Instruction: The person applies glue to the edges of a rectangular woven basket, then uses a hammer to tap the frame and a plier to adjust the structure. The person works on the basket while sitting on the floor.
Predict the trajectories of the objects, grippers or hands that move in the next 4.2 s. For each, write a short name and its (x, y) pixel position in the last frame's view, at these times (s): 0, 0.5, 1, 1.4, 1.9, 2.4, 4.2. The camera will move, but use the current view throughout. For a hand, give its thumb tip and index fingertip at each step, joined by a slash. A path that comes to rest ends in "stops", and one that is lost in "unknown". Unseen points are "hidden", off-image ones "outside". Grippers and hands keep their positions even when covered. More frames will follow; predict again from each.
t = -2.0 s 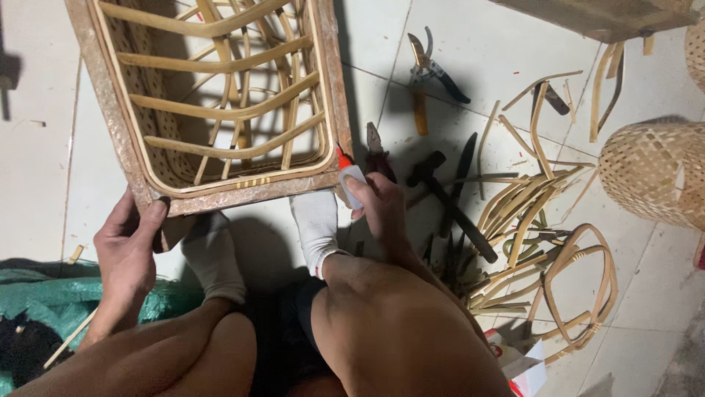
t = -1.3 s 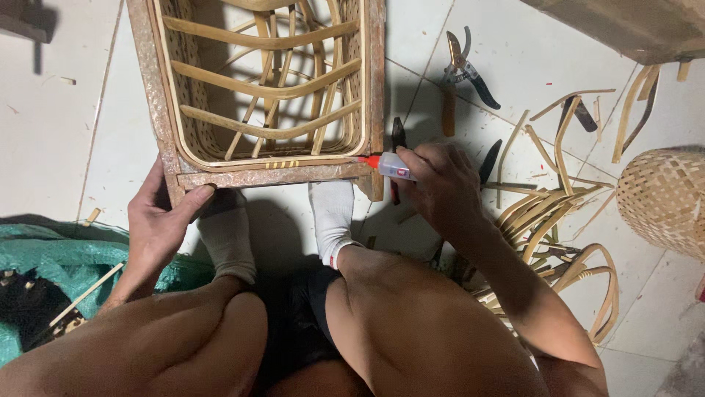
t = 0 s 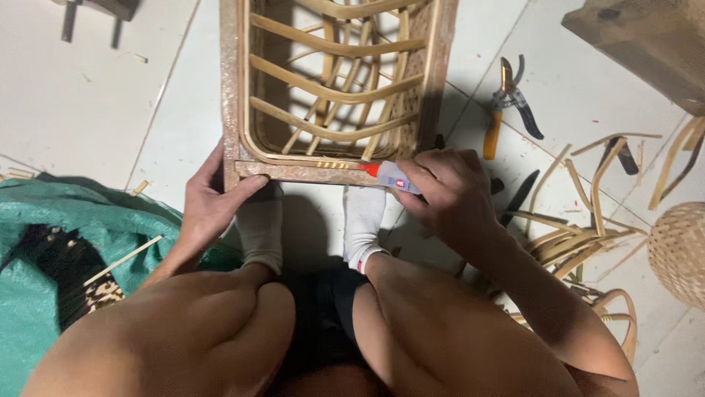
woven basket in reddish-brown wooden mold: (336, 57) (337, 59) (338, 56) (338, 51) (352, 41) (360, 41) (364, 58)
small glue bottle with red nozzle: (391, 175) (365, 178) (347, 176) (339, 164) (261, 79) (249, 83) outside
left hand: (259, 181)/(231, 135) (257, 180)/(230, 136) (256, 182)/(228, 137) (253, 178)/(226, 137) (246, 166)/(236, 143) (250, 167)/(240, 144) (265, 177)/(253, 150)
right hand: (400, 192)/(403, 162) (376, 191)/(372, 163) (360, 187)/(353, 162) (351, 173)/(349, 153) (267, 64)/(256, 54) (259, 61)/(246, 53) outside

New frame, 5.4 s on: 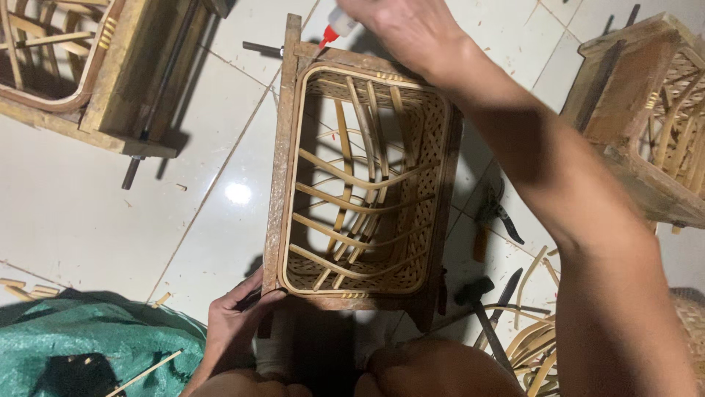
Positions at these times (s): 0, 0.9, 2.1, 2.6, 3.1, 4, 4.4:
small glue bottle with red nozzle: (339, 24) (388, 78) (489, 149) (465, 109) (505, 162) (550, 220) (550, 220)
woven basket in bulky yellowish wooden mold: (72, 55) (72, 55) (72, 55) (72, 55) (51, 50) outside (28, 23)
left hand: (276, 298)/(265, 268) (271, 300)/(261, 272) (207, 306)/(208, 312) unknown
right hand: (368, 27)/(356, 7) (398, 81)/(399, 65) (469, 159)/(487, 135) (452, 125)/(467, 99) (558, 233)/(575, 232) (407, 242)/(419, 228) (425, 255)/(433, 237)

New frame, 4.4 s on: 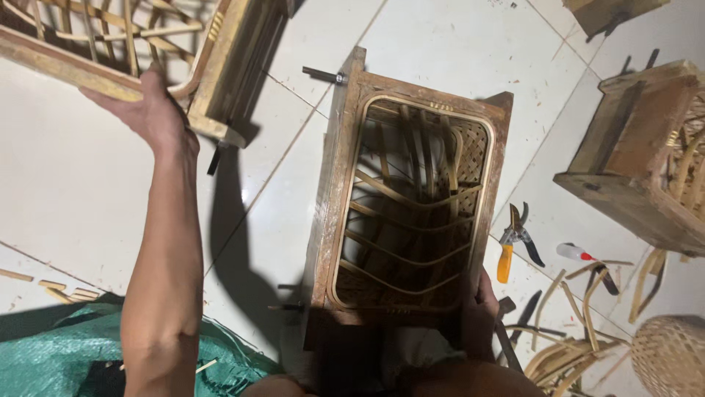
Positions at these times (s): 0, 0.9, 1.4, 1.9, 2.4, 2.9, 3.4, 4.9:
woven basket in reddish-brown wooden mold: (413, 204) (411, 200) (355, 171) (314, 143) (151, 169) (167, 195) (168, 219) (168, 219)
woven basket in wooden mold with pale yellow rail: (659, 160) (659, 160) (659, 160) (659, 160) (659, 160) (659, 160) (689, 214) (447, 182)
woven basket in bulky yellowish wooden mold: (138, 44) (269, 41) stops
left hand: (153, 75)/(80, 83) (367, 260)/(323, 199) (243, 203)/(201, 176) (209, 234)/(251, 235) outside/(19, 188) (150, 232)/(112, 194) (343, 212)/(337, 187) (384, 296)/(390, 257)
right hand: (464, 278)/(470, 261) (460, 266)/(457, 252) (392, 303)/(384, 266) (425, 95)/(433, 103) (288, 276)/(292, 216) (233, 318)/(226, 251) (640, 169)/(659, 177) (435, 373)/(447, 358)

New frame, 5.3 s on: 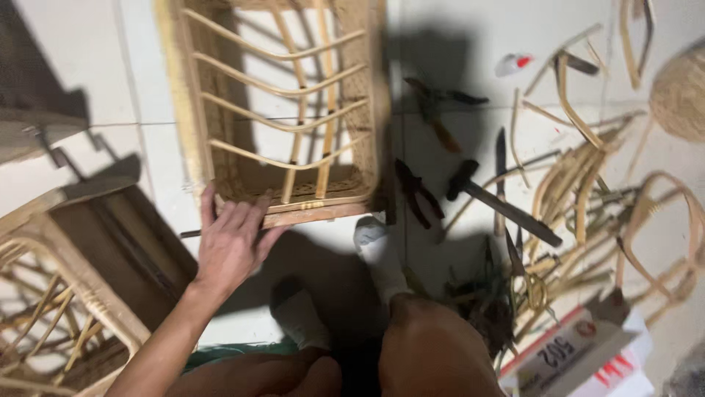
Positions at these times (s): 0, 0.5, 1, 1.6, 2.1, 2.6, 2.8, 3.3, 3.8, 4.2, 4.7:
woven basket in wooden mold with pale yellow rail: (284, 94) (284, 123) (290, 151) (281, 138) (272, 122) (262, 112) (265, 112) (267, 113) (256, 119) (249, 119) (256, 125)
hammer with dark handle: (501, 206) (501, 206) (459, 189) (414, 219) (410, 174) (389, 73) (383, 29) outside outside (189, 129) (215, 225)
left hand: (283, 228)/(266, 193) (274, 231)/(249, 214) (291, 255)/(270, 230) (216, 227)/(209, 210) (219, 224)/(203, 205) (207, 216)/(201, 204) (208, 214)/(201, 203) (209, 203)/(206, 196) (193, 186)/(191, 177) (205, 230)/(202, 217) (230, 264)/(197, 230)
right hand: (413, 282)/(417, 268) (434, 324)/(437, 310) (458, 198)/(464, 183) (422, 233)/(419, 211) (415, 191)/(408, 180) (388, 80)/(381, 63) (389, 21)/(380, 17) outside (198, 0)/(200, 8) (210, 148)/(195, 122) (231, 233)/(215, 200)

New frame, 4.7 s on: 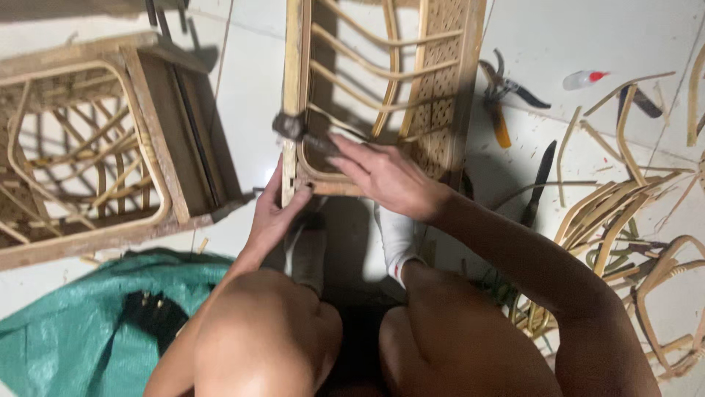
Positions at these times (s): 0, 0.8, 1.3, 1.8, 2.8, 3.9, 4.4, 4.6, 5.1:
woven basket in wooden mold with pale yellow rail: (380, 72) (385, 105) (393, 98) (410, 95) (374, 76) (407, 74) (404, 80) (396, 79) (401, 92)
hammer with dark handle: (325, 146) (460, 229) (498, 214) (578, 185) outside (629, 30) (581, 49) (581, 149) (423, 236)
left hand: (309, 192)/(286, 155) (317, 219)/(290, 172) (319, 193)/(354, 181) (346, 198)/(355, 169) (292, 90)/(286, 73) (350, 205)/(365, 184) (353, 208)/(352, 180) (326, 180)/(315, 159) (271, 167)/(305, 155)
right hand: (335, 157)/(328, 125) (434, 245)/(426, 215) (455, 231)/(452, 202) (499, 196)/(504, 173) (468, 10)/(461, 14) (549, 33)/(541, 9) (514, 62)/(508, 46) (503, 165)/(497, 149) (386, 233)/(376, 199)

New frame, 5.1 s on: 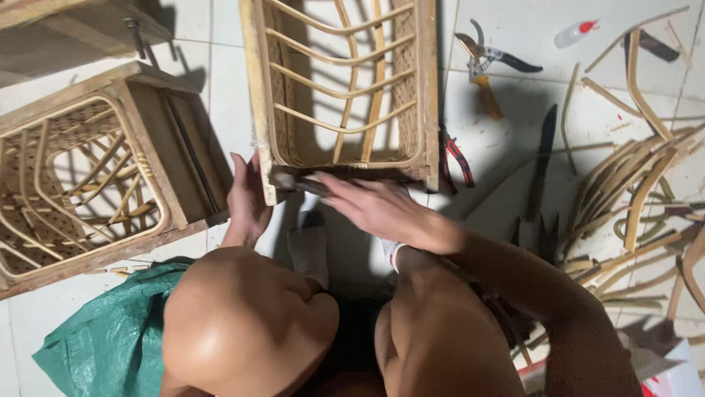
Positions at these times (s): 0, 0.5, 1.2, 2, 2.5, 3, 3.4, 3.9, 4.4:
woven basket in wooden mold with pale yellow rail: (344, 68) (340, 77) (340, 79) (337, 79) (328, 78) stops
hammer with dark handle: (322, 190) (471, 167) (522, 165) (388, 210) stops
red-handled pliers: (454, 158) (454, 158) (454, 158) (431, 147) (313, 144) (308, 143) (325, 155) (316, 169) (308, 165)
left hand: (233, 157)/(271, 145) (271, 165)/(269, 153) (273, 168)/(261, 159) (269, 157)/(266, 140) (267, 157)/(265, 143) (270, 156)/(267, 139) (275, 170)/(264, 148) (284, 176)/(259, 155) (281, 178)/(260, 155)
right hand: (332, 204)/(320, 172) (447, 185)/(453, 166) (475, 181)/(491, 179) (440, 191)/(426, 163) (335, 167)/(347, 166) (323, 165)/(322, 162) (347, 174)/(345, 162) (342, 188)/(347, 175) (340, 180)/(348, 175)

